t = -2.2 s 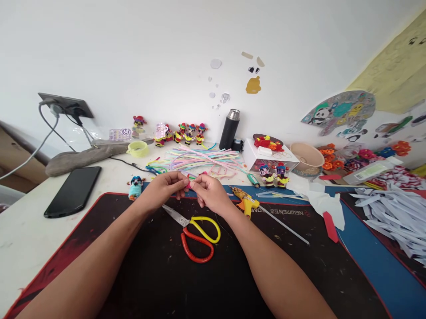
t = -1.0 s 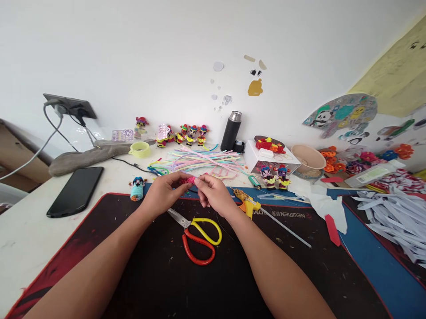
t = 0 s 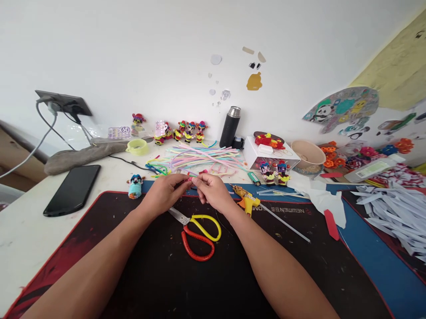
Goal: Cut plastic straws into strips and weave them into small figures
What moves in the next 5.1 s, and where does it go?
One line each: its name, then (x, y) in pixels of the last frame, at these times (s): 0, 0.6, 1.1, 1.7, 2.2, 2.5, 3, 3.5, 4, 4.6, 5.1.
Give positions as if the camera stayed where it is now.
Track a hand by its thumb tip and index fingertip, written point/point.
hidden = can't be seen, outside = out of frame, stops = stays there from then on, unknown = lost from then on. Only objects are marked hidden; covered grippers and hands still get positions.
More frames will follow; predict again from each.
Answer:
pink woven straw piece: (190, 177) (190, 176) (192, 176) (190, 176) (191, 176) (190, 178) (189, 179) (190, 176) (208, 162) (213, 158) (209, 161)
left hand: (192, 181)/(191, 187) (192, 179)/(193, 185) (194, 182)/(197, 172) (188, 174)/(188, 180) (191, 181)/(190, 177) (193, 184)/(194, 175) (188, 179)/(189, 177) (186, 176)/(185, 177) (175, 171)/(177, 172) (202, 170)/(205, 170) (206, 164)/(205, 163)
right hand: (190, 177)/(195, 187) (194, 172)/(195, 184) (192, 177)/(193, 181) (192, 178)/(194, 182) (192, 177)/(192, 180) (192, 178)/(194, 185) (191, 177)/(193, 184) (193, 175)/(196, 181) (212, 160)/(214, 169) (218, 156)/(215, 164) (214, 158)/(211, 164)

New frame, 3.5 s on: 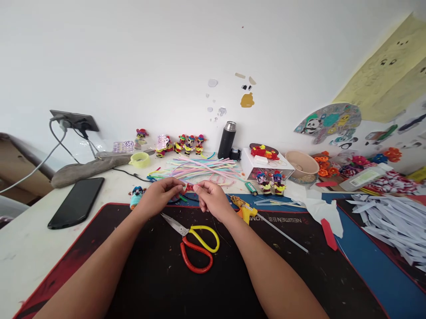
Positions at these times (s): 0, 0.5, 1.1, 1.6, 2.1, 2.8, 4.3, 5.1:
pink woven straw piece: (190, 187) (206, 173) (211, 170) (207, 172) (199, 178) (192, 185) stops
small red-pink straw piece: hidden (202, 183) hidden hidden (191, 185) (189, 188) (186, 184) (188, 189)
left hand: (186, 187)/(185, 188) (176, 182)/(177, 183) (201, 181)/(204, 180) (205, 175)/(204, 174) (195, 187)/(189, 183) (199, 190)/(193, 184) (195, 186)/(190, 184) (196, 192)/(195, 188)
right hand: (192, 185)/(195, 191) (209, 172)/(212, 180) (215, 167)/(213, 175) (211, 169)/(209, 175) (202, 176)/(203, 182) (196, 182)/(197, 189) (191, 185)/(194, 191) (194, 189)/(195, 191)

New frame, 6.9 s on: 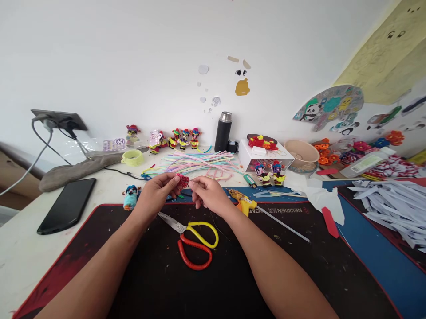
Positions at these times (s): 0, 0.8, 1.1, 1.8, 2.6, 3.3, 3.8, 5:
left hand: (184, 177)/(183, 181) (189, 181)/(187, 184) (188, 181)/(184, 187) (181, 178)/(182, 181) (188, 184)/(185, 191) (188, 183)/(185, 184) (186, 184)/(186, 183) (186, 187)/(186, 187)
right hand: (188, 182)/(188, 186) (189, 181)/(191, 186) (191, 179)/(192, 184) (187, 183)/(189, 187) (187, 188)/(188, 195) (187, 186)/(187, 188) stops

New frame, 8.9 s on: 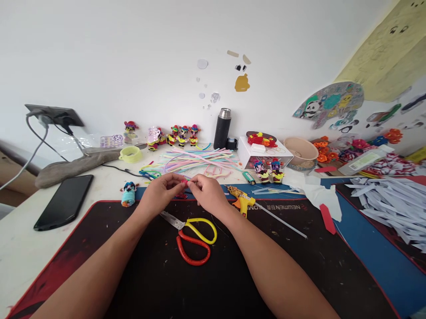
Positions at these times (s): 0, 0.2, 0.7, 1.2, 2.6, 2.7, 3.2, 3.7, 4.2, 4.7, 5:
left hand: (192, 184)/(186, 182) (187, 179)/(182, 180) (189, 184)/(185, 186) (185, 175)/(184, 179) (189, 184)/(185, 183) (188, 183)/(185, 183) (188, 183)/(184, 180) (188, 183)/(184, 183) (190, 184)/(186, 185) (190, 187)/(188, 187) (189, 182)/(185, 182)

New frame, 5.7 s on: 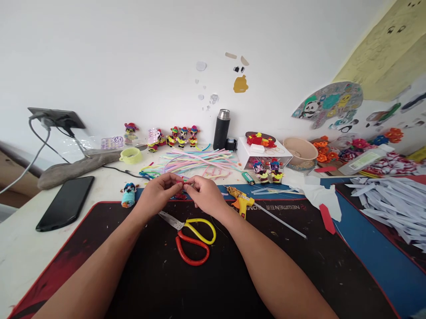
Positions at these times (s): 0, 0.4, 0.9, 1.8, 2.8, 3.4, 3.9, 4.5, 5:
left hand: (188, 183)/(183, 184) (188, 182)/(183, 183) (188, 184)/(183, 181) (186, 186)/(183, 188) (185, 180)/(183, 184) (184, 180)/(182, 186) (187, 184)/(186, 182) (180, 174)/(179, 180) (184, 178)/(183, 181)
right hand: (184, 186)/(184, 188) (186, 185)/(185, 188) (187, 183)/(187, 185) (186, 188)/(185, 191) (186, 183)/(188, 187) (186, 185)/(186, 189) (186, 183)/(188, 188) (193, 174)/(192, 179) (188, 181)/(187, 184)

